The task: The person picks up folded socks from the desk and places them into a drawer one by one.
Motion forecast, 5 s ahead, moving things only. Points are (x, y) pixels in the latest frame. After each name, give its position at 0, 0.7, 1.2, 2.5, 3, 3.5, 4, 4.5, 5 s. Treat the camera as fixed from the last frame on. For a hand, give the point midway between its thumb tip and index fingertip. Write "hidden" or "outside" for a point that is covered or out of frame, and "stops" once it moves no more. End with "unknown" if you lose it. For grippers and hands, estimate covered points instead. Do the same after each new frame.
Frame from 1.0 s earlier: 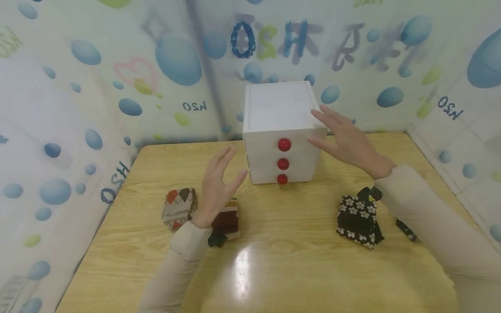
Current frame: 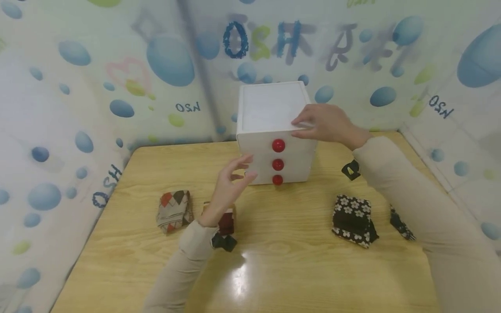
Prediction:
white drawer with red knob: (278, 142) (278, 142) (278, 142) (279, 143) (279, 143) (280, 147) (281, 153) (282, 159) (283, 167)
left hand: (250, 164) (267, 155) (271, 149) (276, 146) (276, 148) (276, 156) (278, 168) (279, 183) (281, 201)

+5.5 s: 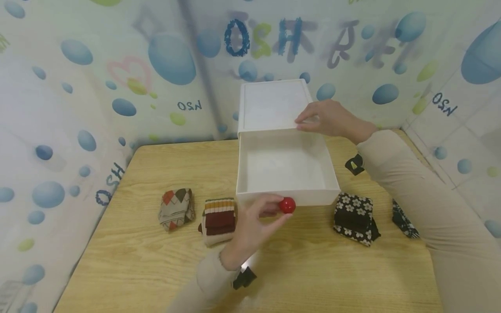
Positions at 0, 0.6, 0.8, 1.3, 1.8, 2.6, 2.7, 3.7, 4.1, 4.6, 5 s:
left hand: (284, 209) (285, 213) (284, 215) (273, 216) (222, 207) (170, 182) (170, 181) (172, 189) (169, 194) stops

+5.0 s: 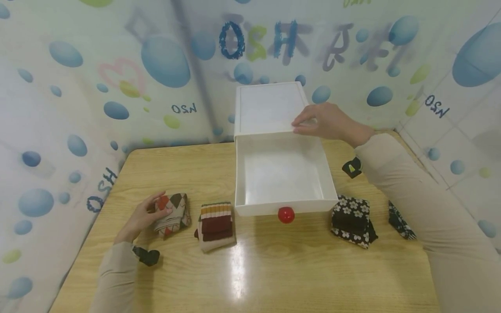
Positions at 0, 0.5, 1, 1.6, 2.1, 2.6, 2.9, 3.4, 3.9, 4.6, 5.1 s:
beige argyle folded socks: (171, 214) (171, 214) (171, 215) (171, 215) (172, 214) (172, 210) (171, 206) (172, 197) (174, 190) (210, 162) (251, 154)
left hand: (162, 201) (163, 201) (162, 205) (163, 205) (163, 202) (160, 199) (158, 195) (157, 186) (156, 178) (194, 145) (237, 133)

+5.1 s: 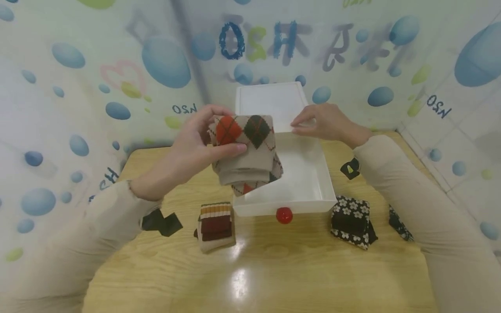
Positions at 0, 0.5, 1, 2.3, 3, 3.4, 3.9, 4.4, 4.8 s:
beige argyle folded socks: (247, 153) (277, 153) (285, 157) (302, 169) (301, 172) (300, 176) stops
left hand: (235, 133) (275, 134) (288, 141) (299, 152) (296, 156) (296, 153) (289, 153) (291, 144) (274, 145)

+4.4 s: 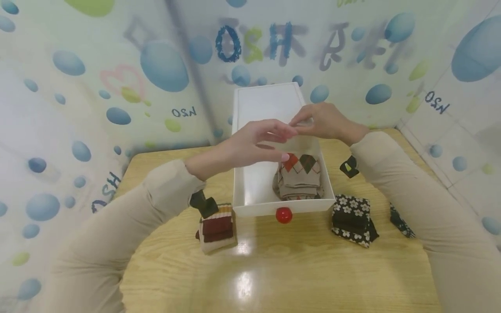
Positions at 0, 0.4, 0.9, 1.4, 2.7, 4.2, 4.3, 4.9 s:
left hand: (287, 145) (271, 146) (241, 145) (219, 165) (206, 198) (209, 209) stops

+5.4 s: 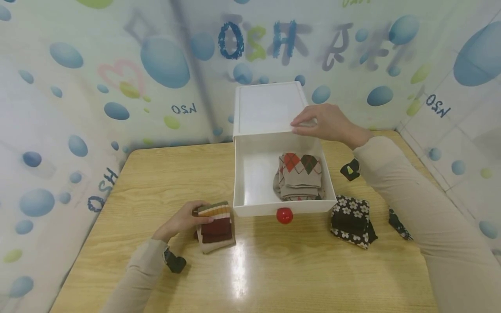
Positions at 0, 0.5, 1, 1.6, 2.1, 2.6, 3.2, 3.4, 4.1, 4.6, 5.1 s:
maroon folded socks with striped cuff: (215, 226) (215, 225) (214, 223) (210, 218) (201, 207) (183, 200) (184, 203) (185, 203) (209, 177) (239, 164) (258, 161)
left hand: (209, 214) (207, 212) (208, 211) (200, 202) (188, 193) (168, 187) (168, 185) (171, 184) (194, 156) (227, 140) (251, 141)

